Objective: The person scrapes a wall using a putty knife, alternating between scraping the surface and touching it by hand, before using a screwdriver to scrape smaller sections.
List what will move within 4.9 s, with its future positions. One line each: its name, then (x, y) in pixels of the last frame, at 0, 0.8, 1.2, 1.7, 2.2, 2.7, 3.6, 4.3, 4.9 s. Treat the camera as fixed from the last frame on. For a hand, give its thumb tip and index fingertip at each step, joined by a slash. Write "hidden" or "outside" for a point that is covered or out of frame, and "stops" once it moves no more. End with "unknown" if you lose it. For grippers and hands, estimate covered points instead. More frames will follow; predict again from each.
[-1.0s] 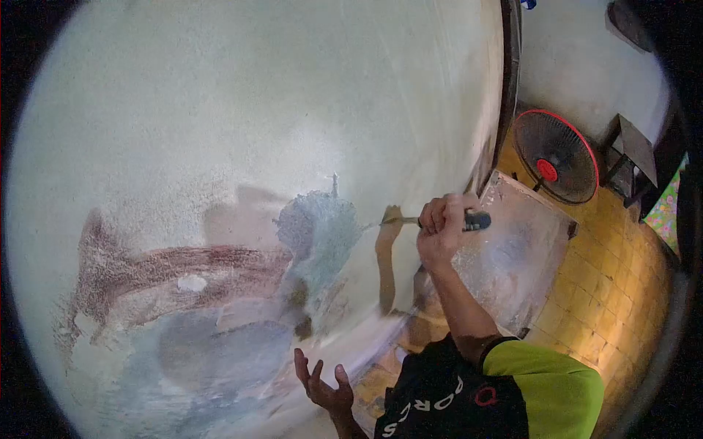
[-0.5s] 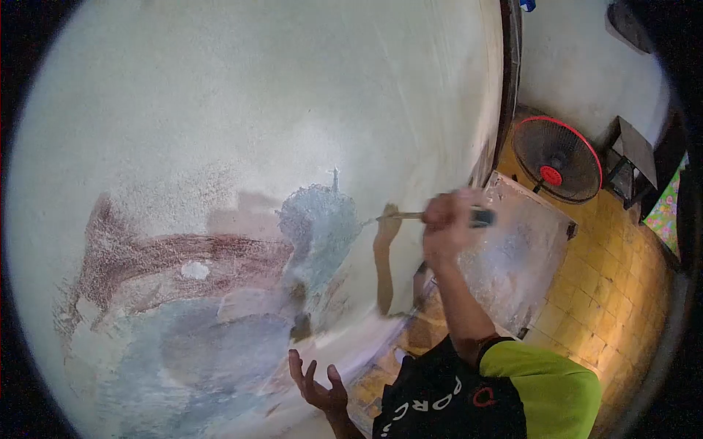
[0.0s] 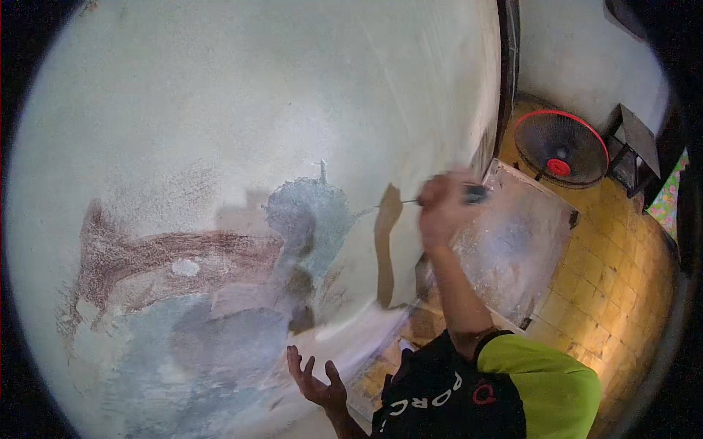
narrow putty knife with dark blue handle: (435, 199) (427, 196) (433, 198) (438, 194) (436, 195) (415, 238) (467, 356) (406, 284) (387, 269)
left hand: (328, 362)/(312, 357) (333, 358)/(318, 352) (334, 355)/(320, 350) (341, 355)/(328, 349) (346, 361)/(333, 356) (370, 368)/(364, 364) (417, 429)/(408, 426) (399, 418)/(389, 415) (401, 387)/(390, 382)
right hand: (450, 165)/(451, 183) (450, 163)/(446, 185) (453, 161)/(453, 185) (449, 163)/(450, 179) (454, 167)/(454, 179) (424, 224)/(419, 227) (466, 374)/(472, 358) (402, 340)/(413, 312) (414, 335)/(408, 301)

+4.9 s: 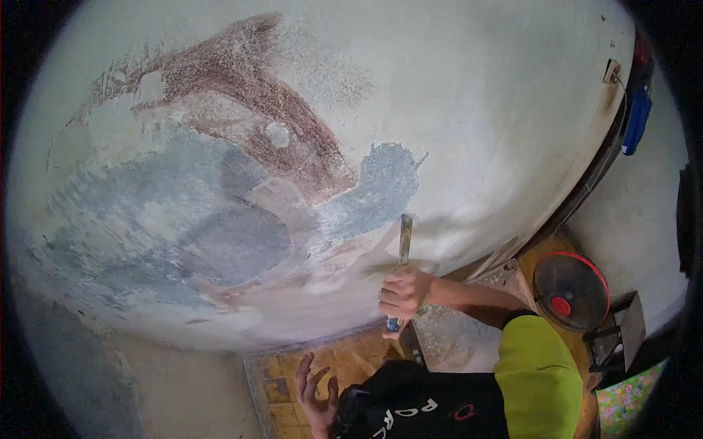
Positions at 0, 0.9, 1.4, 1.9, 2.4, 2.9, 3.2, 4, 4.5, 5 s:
narrow putty knife with dark blue handle: (401, 271) (405, 268) (402, 276) (403, 277) (402, 285) (396, 291) (405, 273) (404, 283) stops
left hand: (332, 379)/(328, 368) (343, 379)/(338, 367) (339, 383)/(335, 372) (337, 385)/(333, 375) (336, 385)/(332, 375) (337, 387)/(332, 377) (337, 388)/(333, 378) (339, 388)/(335, 378) (339, 390)/(335, 380) (337, 394)/(333, 383)

